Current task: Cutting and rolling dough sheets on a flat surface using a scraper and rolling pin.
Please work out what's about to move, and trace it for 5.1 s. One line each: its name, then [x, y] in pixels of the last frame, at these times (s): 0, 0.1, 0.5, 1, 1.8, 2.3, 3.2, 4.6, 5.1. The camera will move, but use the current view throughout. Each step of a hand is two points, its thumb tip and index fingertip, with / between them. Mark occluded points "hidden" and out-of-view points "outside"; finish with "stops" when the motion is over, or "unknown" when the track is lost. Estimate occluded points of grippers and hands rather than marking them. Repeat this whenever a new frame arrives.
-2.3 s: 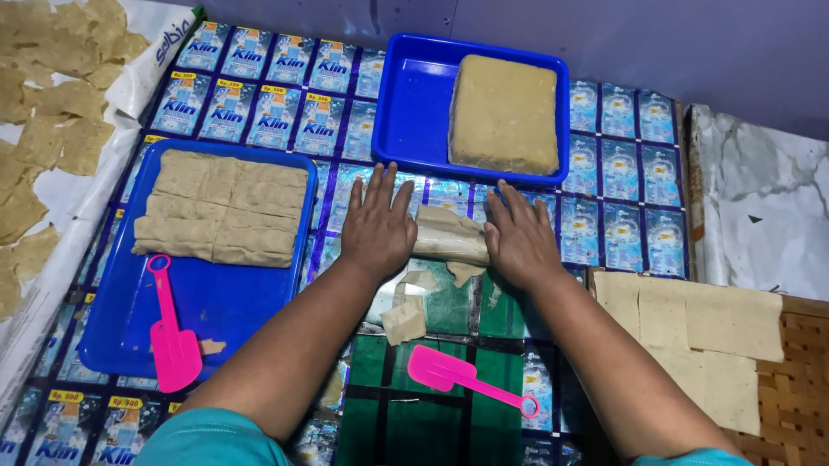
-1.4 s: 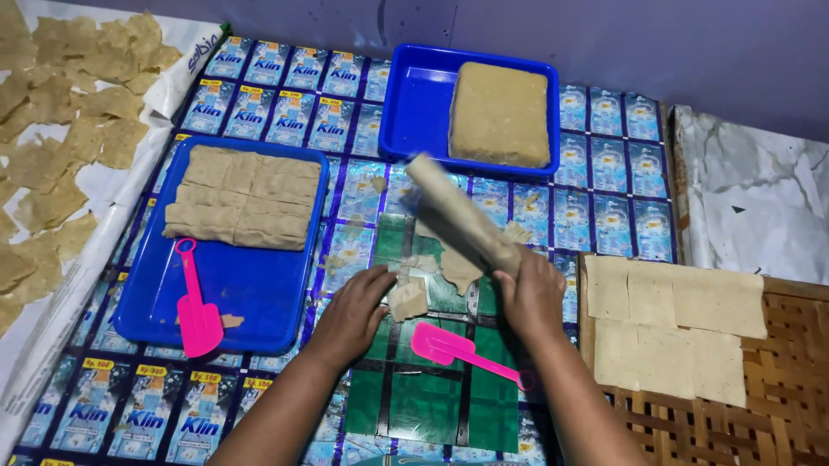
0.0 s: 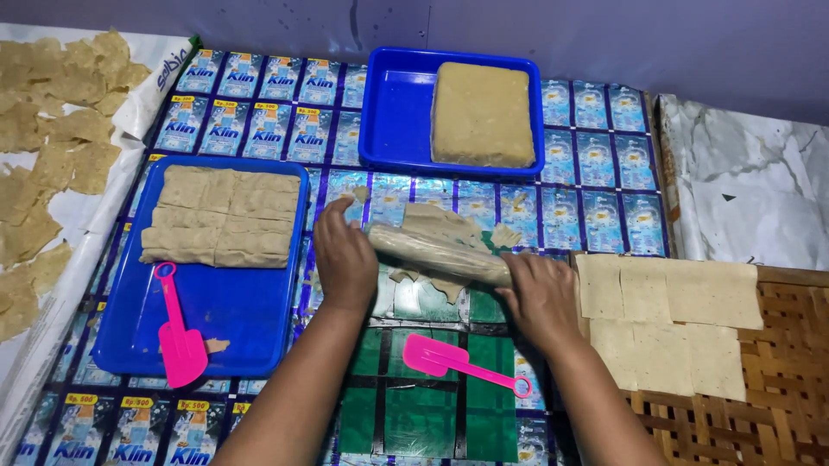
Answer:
plastic-wrapped rolling pin: [447, 256] [442, 253] [429, 248] [431, 285] [438, 230] [438, 251] [436, 268] [446, 281] [447, 292]
ragged flattened dough: [442, 237] [440, 233] [431, 231] [443, 255] [439, 255] [438, 233] [439, 246] [445, 255] [448, 250]
left hand: [353, 223]/[354, 199] [390, 216]/[385, 188] [385, 218]/[382, 192] [388, 282]/[378, 252] [391, 182]/[382, 146] [394, 234]/[387, 210] [397, 254]/[384, 231] [403, 233]/[396, 205] [403, 266]/[398, 234]
right hand: [496, 292]/[501, 257] [486, 278]/[486, 243] [465, 214]/[478, 192] [464, 278]/[487, 242] [472, 185]/[489, 153] [476, 232]/[484, 206] [473, 250]/[489, 223] [483, 238]/[495, 214] [487, 270]/[499, 243]

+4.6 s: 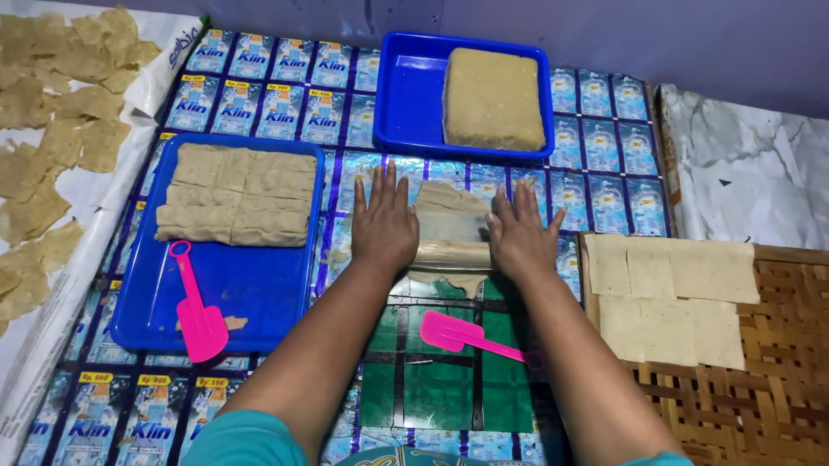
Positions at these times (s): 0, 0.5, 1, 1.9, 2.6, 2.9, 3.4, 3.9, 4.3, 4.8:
plastic-wrapped rolling pin: [452, 256] [452, 266] [452, 237] [462, 277] [452, 274] [451, 243] [451, 216] [452, 262] [386, 217] [376, 213]
pink plastic scraper: [471, 338] [471, 338] [471, 338] [471, 338] [471, 338] [471, 338] [471, 338] [471, 338] [461, 343] [501, 306]
ragged flattened dough: [452, 230] [455, 225] [452, 214] [459, 219] [456, 215] [451, 213] [451, 239] [455, 229] stops
left hand: [411, 207]/[404, 181] [411, 240]/[406, 209] [416, 181]/[401, 154] [421, 270]/[419, 254] [415, 278]/[412, 243] [417, 221]/[408, 188] [410, 177]/[399, 146] [398, 287]/[393, 254] [368, 277]/[348, 245] [374, 282]/[381, 264]
right hand: [489, 215]/[500, 193] [491, 246]/[503, 221] [488, 188]/[498, 164] [520, 217]/[523, 212] [482, 284]/[499, 248] [487, 209]/[493, 185] [487, 168]/[498, 140] [480, 299]/[494, 263] [462, 357]/[476, 335] [497, 314]/[506, 301]

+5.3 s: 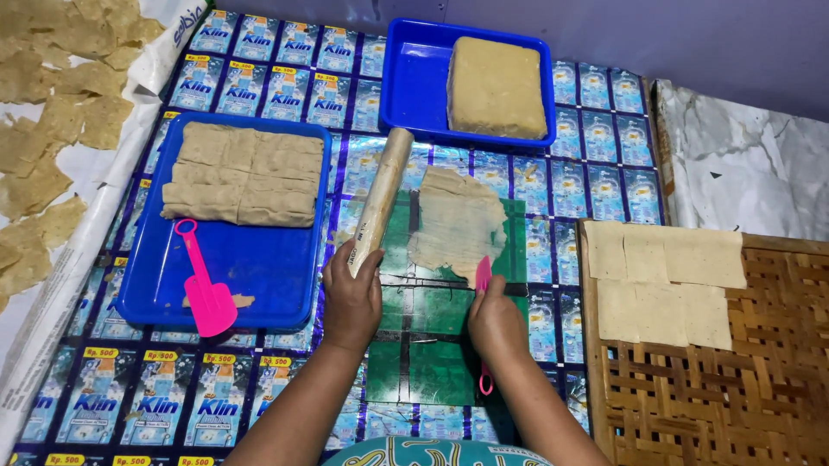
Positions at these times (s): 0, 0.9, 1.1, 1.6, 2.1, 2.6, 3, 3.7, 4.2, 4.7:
pink plastic scraper: [483, 287] [488, 233] [488, 210] [440, 265] [423, 269] [427, 217] [427, 259] [431, 264] [454, 280] [507, 290]
right hand: [480, 294]/[489, 294] [486, 239]/[494, 238] [488, 217]/[495, 217] [438, 274]/[449, 267] [422, 280]/[431, 275] [427, 228]/[437, 220] [426, 271]/[435, 265] [432, 272]/[439, 270] [456, 297]/[456, 262] [511, 301]/[499, 283]

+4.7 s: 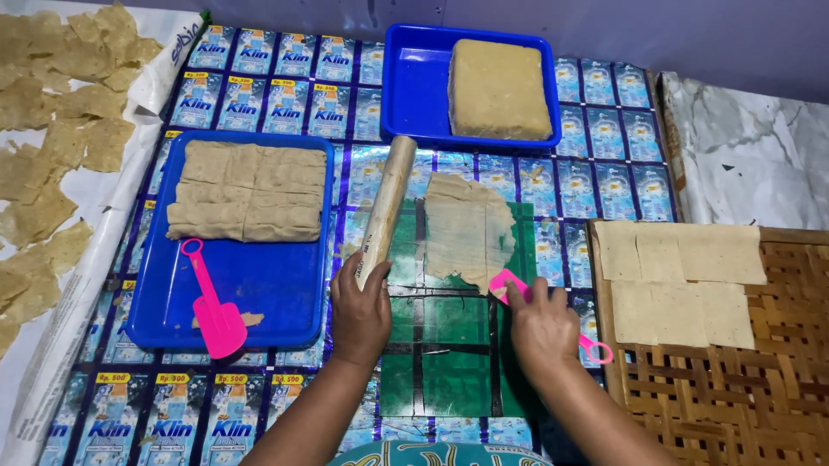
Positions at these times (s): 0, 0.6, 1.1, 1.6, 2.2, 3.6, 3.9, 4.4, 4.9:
pink plastic scraper: [518, 294] [533, 210] [519, 227] [475, 251] [498, 224] [487, 211] [460, 209] [504, 236] [508, 252]
ragged flattened dough: [466, 229] [461, 222] [461, 223] [463, 216] [448, 223] stops
right hand: [523, 305]/[509, 287] [544, 216]/[542, 214] [529, 240]/[532, 240] [481, 262]/[475, 246] [506, 234]/[505, 221] [501, 218]/[501, 216] [474, 215]/[473, 211] [520, 244]/[517, 239] [526, 257]/[524, 258]

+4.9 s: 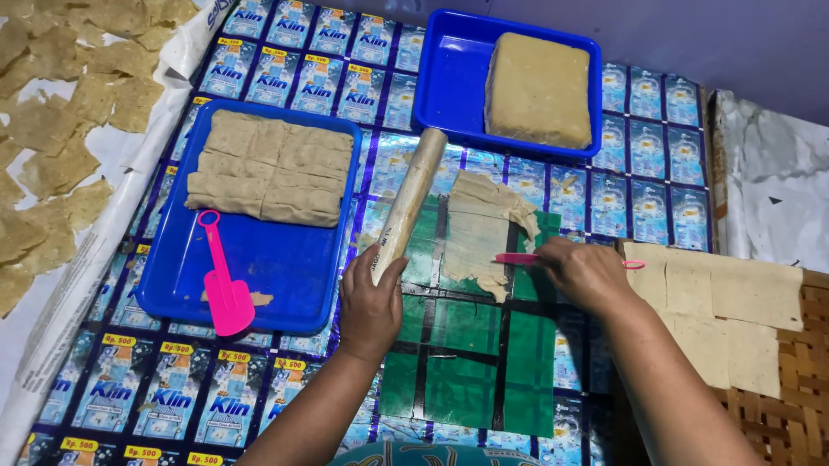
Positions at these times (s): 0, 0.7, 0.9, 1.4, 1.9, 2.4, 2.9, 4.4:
pink plastic scraper: [530, 259] [488, 248] [545, 256] [501, 291] [537, 276] [522, 264] [505, 257] hidden
cut dough square: hidden hidden [479, 237] [479, 237] [479, 237] [479, 237] [480, 238] [537, 292]
small dough offcut: hidden hidden [476, 274] [470, 274] [452, 291] stops
left hand: [396, 279]/[408, 260] [396, 280]/[407, 260] [397, 279]/[407, 261] [397, 279]/[408, 261] [430, 267]/[439, 249] [469, 230]/[480, 228] [462, 216]/[473, 227] [526, 266]/[530, 257]
right hand: [549, 267]/[546, 268] [500, 260]/[492, 251] [542, 267]/[549, 274] [501, 308]/[508, 309] [528, 291]/[529, 308] [511, 277]/[507, 286] [496, 272]/[496, 282] [605, 306]/[563, 292]

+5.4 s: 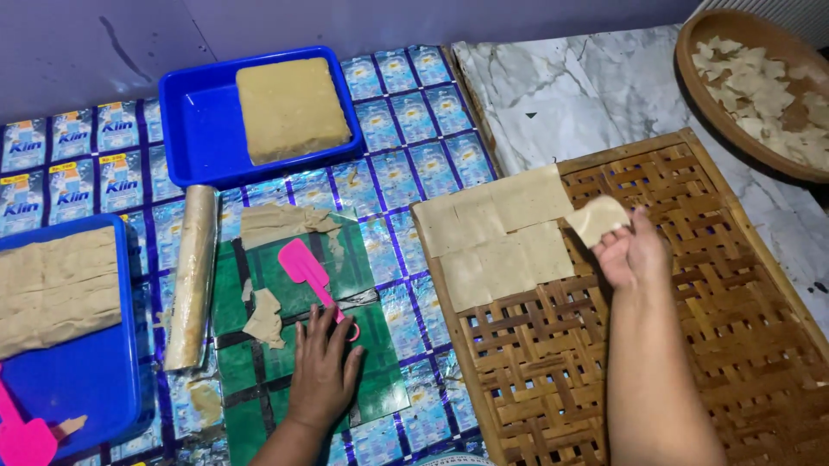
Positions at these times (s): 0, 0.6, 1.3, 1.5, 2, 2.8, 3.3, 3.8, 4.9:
pink plastic scraper: [315, 280] [315, 280] [315, 280] [315, 280] [315, 280] [315, 280] [306, 286] [317, 243] [307, 289]
ragged flattened dough: [285, 223] [285, 223] [285, 223] [285, 223] [285, 223] [285, 223] [285, 223] [288, 227] [299, 244]
cut dough square: [597, 220] [587, 173] [587, 179] [587, 178] [588, 180] stops
small dough offcut: [264, 318] [264, 318] [264, 318] [264, 318] [264, 318] [264, 318] [264, 318] [264, 318] [270, 271]
left hand: [362, 350]/[349, 316] [364, 349]/[350, 316] [363, 349]/[349, 316] [363, 348]/[349, 316] [362, 348]/[350, 317] [337, 345]/[338, 316] [226, 334]/[222, 311] [214, 303]/[218, 274] [253, 275]/[258, 247]
right hand: [647, 211]/[619, 212] [630, 169]/[605, 169] [628, 173]/[609, 178] [627, 172]/[607, 179] [636, 180]/[618, 192] [454, 244]/[456, 250] [337, 295]/[341, 288] [345, 253]/[342, 244] [329, 291]/[298, 274]

